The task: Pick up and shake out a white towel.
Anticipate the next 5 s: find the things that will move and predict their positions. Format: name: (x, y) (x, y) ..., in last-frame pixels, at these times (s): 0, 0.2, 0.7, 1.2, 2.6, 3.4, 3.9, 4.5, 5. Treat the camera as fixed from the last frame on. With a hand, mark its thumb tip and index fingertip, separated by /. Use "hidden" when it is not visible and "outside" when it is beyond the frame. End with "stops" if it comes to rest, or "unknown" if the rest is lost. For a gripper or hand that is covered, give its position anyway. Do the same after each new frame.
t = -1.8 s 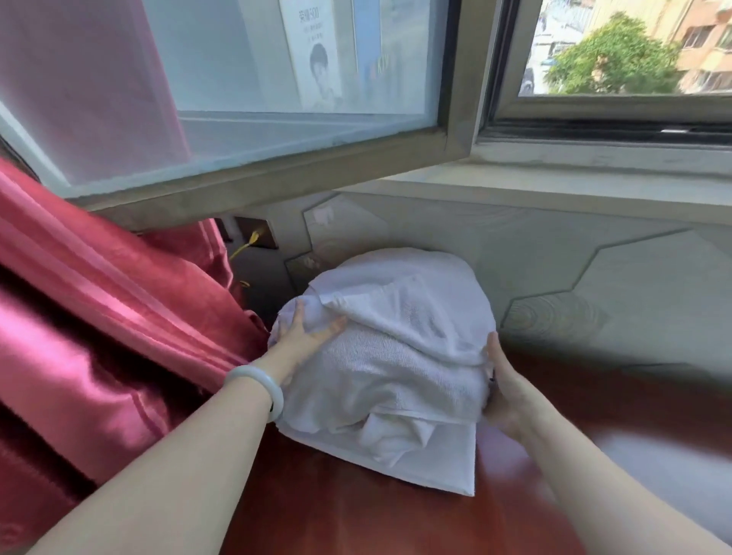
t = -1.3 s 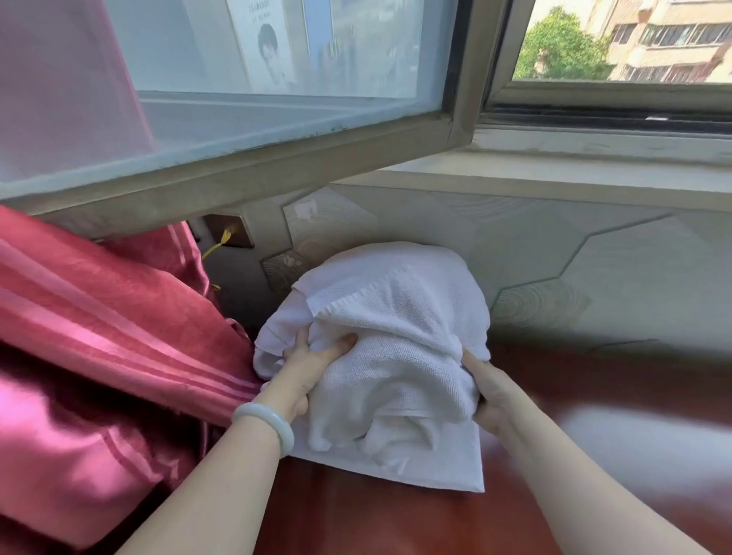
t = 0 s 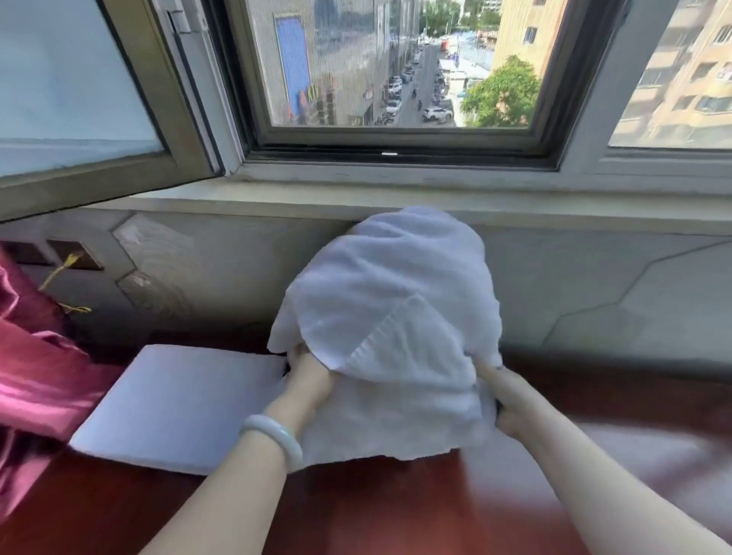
pile of crumpled white towels: (395, 338) (381, 372) (378, 373) (379, 360) stops
white towel: (395, 315) (390, 354) (382, 353) (382, 362) (442, 305) (719, 193) (707, 486) (626, 479) outside
left hand: (342, 360)/(324, 346) (332, 356)/(327, 354) (389, 373)/(375, 324) (352, 360)/(333, 361) (433, 196)/(441, 196) (660, 72)/(684, 69) (713, 451)/(674, 424) (629, 531)/(628, 522) outside
right hand: (453, 359)/(452, 356) (448, 374)/(467, 362) (399, 368)/(433, 320) (458, 394)/(470, 357) (438, 207)/(449, 199) outside outside outside outside

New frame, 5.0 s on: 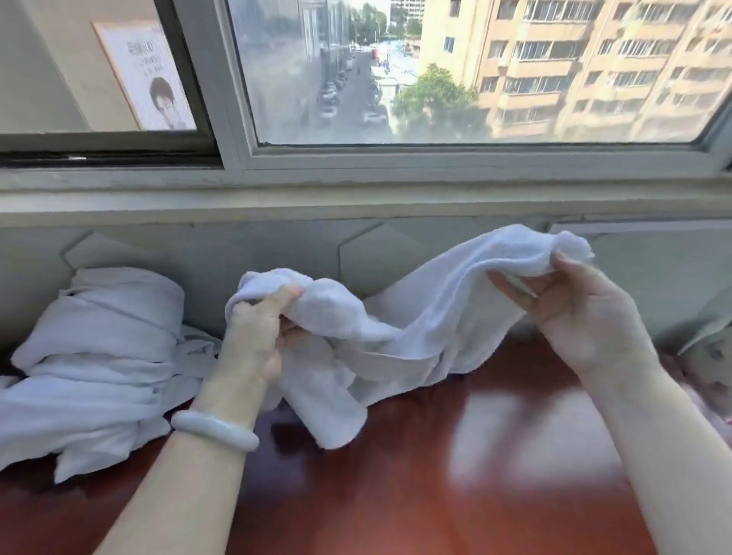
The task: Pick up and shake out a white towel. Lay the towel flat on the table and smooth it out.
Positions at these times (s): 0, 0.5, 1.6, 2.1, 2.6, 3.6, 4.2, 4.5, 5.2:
white towel: (383, 338) (396, 405) (401, 417) (424, 412) (475, 85) (420, 437) (372, 464) (359, 431) (349, 451)
left hand: (296, 282)/(300, 286) (354, 457)/(351, 459) (307, 449)/(309, 427) (281, 374)/(291, 377) outside (261, 497)/(272, 489) (236, 486)/(242, 480) (348, 494)/(314, 469) (305, 468)/(295, 457)
right hand: (548, 256)/(538, 248) (456, 444)/(445, 442) (495, 459)/(477, 408) (529, 348)/(504, 353) outside unknown

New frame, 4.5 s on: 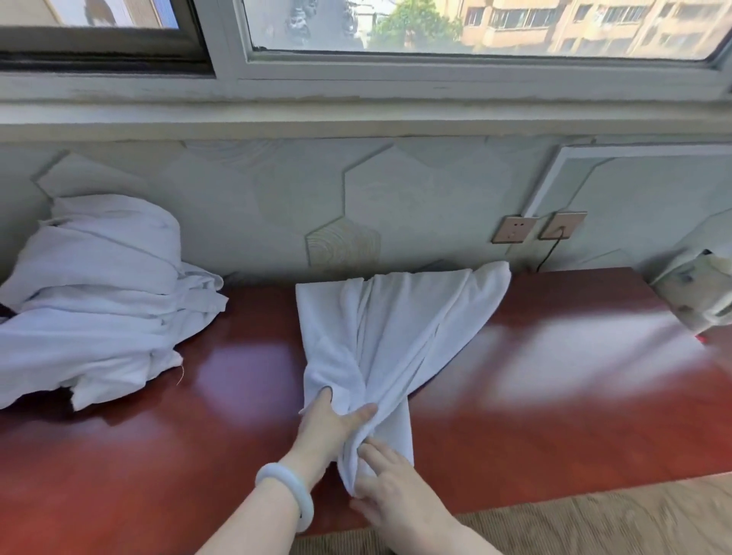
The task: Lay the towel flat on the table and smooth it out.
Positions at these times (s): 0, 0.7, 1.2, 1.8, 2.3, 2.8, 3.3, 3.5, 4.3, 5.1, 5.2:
white towel: (377, 349) (372, 365) (368, 360) (356, 374) (351, 352) (348, 342) (342, 334) (342, 340) (355, 298) (457, 284) (464, 275)
left hand: (372, 402)/(334, 386) (334, 378)/(319, 373) (355, 403)/(352, 377) (329, 359)/(344, 377) (346, 363)/(371, 365) (348, 352)/(347, 369) (339, 348)/(361, 345) (349, 338)/(353, 321) (307, 295)/(305, 292) (459, 323)/(456, 292) (493, 317)/(487, 291)
right hand: (355, 517)/(366, 514) (422, 355)/(421, 342) (393, 393)/(388, 402) (373, 361)/(371, 350) (340, 371)/(351, 381) (360, 359)/(366, 365) (347, 364)/(343, 370) (354, 358)/(348, 365) (389, 108)/(393, 104) outside outside

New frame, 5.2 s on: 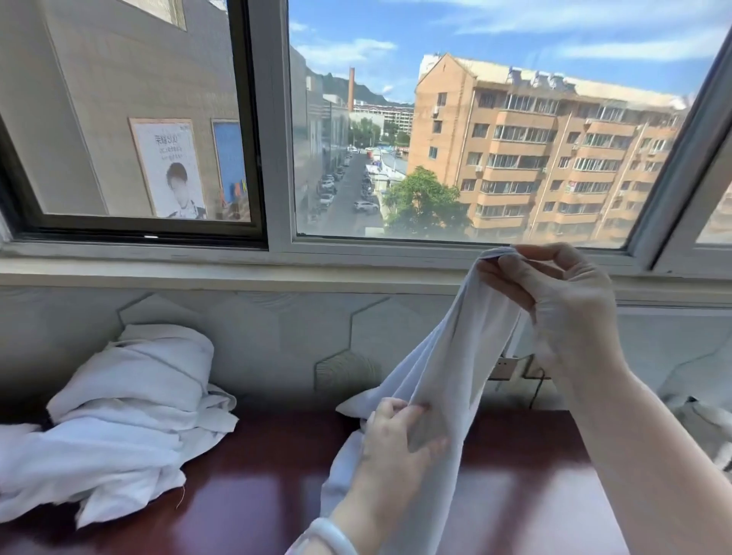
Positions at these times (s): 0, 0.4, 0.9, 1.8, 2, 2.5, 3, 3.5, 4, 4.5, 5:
white towel: (423, 406) (438, 410) (432, 407) (391, 351) (408, 350) (393, 272) (403, 419) (386, 509) (390, 542) (396, 553) (390, 554)
left hand: (452, 442)/(447, 420) (460, 427)/(460, 426) (426, 414)/(404, 423) (351, 238)/(302, 232) (338, 235)/(316, 229) (343, 119)/(337, 92) (341, 395)/(350, 387) outside outside outside outside
right hand: (504, 259)/(513, 254) (515, 267)/(526, 260) (521, 258)/(527, 257) (567, 206)/(573, 205) (569, 206)/(573, 206) (605, 115)/(612, 117) (571, 381)/(565, 377) outside outside outside outside

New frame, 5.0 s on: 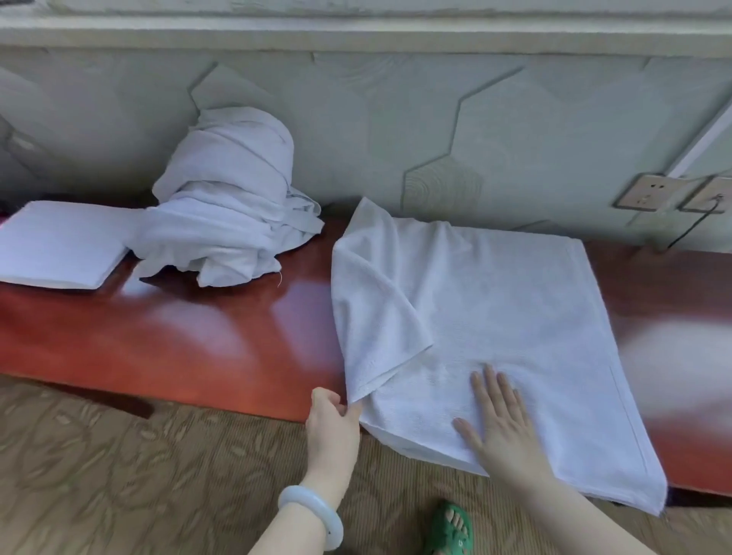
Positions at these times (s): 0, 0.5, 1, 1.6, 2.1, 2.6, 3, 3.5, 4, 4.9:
white towel: (480, 349) (461, 352) (442, 347) (434, 350) (440, 346) (441, 354) (445, 357) (449, 359) (468, 354) (481, 315)
left hand: (356, 391)/(343, 399) (318, 415)/(322, 416) (269, 423)/(266, 415) (246, 417)/(251, 412) (248, 414)/(253, 412) (239, 420)/(243, 424) (281, 388)/(268, 359) (352, 401)/(341, 356) (376, 371)/(377, 334) (363, 271)/(345, 261)
right hand: (458, 419)/(478, 371) (455, 427)/(480, 370) (436, 385)/(448, 346) (430, 409)/(460, 351) (433, 477)/(426, 485) (381, 484)/(390, 470) (433, 491)/(429, 491) (532, 434)/(540, 426) (535, 398)/(539, 390) (477, 292)/(466, 284)

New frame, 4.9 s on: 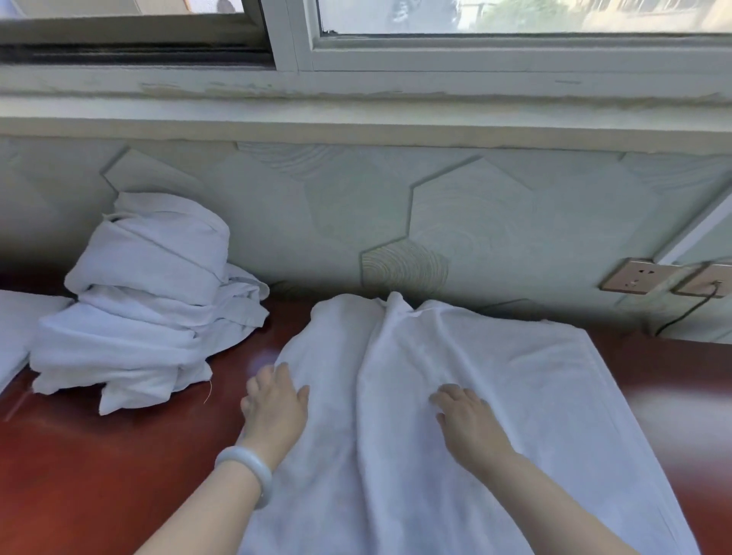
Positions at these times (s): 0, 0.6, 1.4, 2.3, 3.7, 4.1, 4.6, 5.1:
white towel: (446, 441) (432, 388) (442, 398) (407, 376) (412, 383) (423, 398) (423, 402) (456, 390)
left hand: (303, 386)/(285, 369) (346, 373)/(347, 374) (336, 377)/(353, 335) (287, 327)/(295, 329) (383, 340)/(384, 304) (394, 397)/(392, 345) (479, 362)/(474, 341) (525, 345)/(528, 340)
right hand: (441, 411)/(429, 394) (398, 321)/(395, 291) (447, 352)/(405, 353) (371, 295)/(364, 279) (441, 323)/(457, 301) (482, 376)/(508, 373) (589, 376)/(604, 379) (604, 349)/(600, 342)

